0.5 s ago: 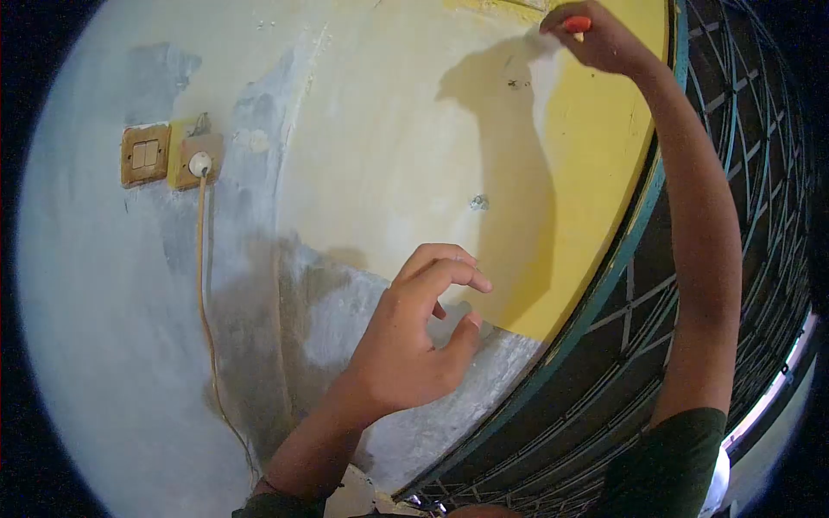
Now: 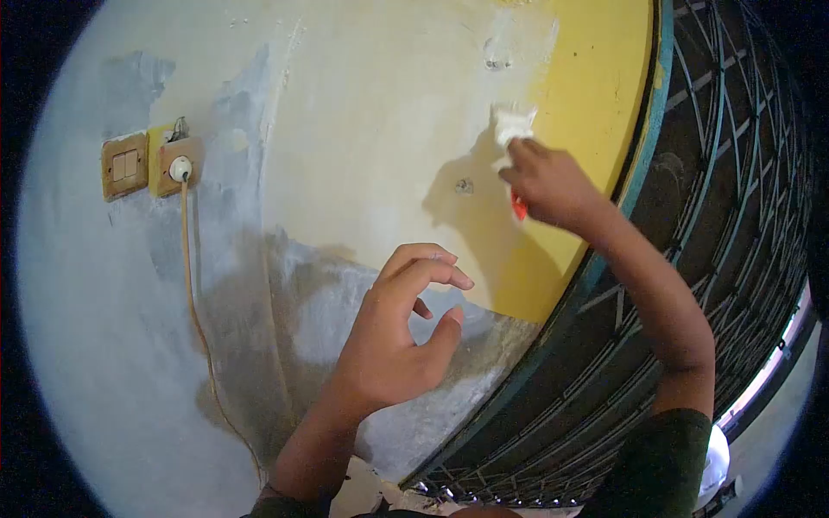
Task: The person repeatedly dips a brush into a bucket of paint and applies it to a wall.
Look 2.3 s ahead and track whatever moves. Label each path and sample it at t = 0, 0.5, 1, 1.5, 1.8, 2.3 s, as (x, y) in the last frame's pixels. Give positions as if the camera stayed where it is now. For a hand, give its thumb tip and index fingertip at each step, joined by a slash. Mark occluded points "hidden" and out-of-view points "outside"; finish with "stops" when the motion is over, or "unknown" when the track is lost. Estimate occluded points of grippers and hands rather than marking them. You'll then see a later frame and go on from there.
paintbrush with orange handle: (516, 155) (548, 94) (549, 94) (557, 108) (566, 11) (526, 254)
left hand: (451, 315)/(464, 286) (456, 347)/(472, 315) (458, 336)/(470, 307) (470, 341)/(479, 317) (462, 342)/(469, 317) (453, 346)/(468, 319)
right hand: (525, 187)/(513, 175) (550, 97)/(548, 99) (565, 105)/(554, 104) (567, 114)/(564, 115) (574, 29)/(567, 27) (544, 277)/(534, 269)

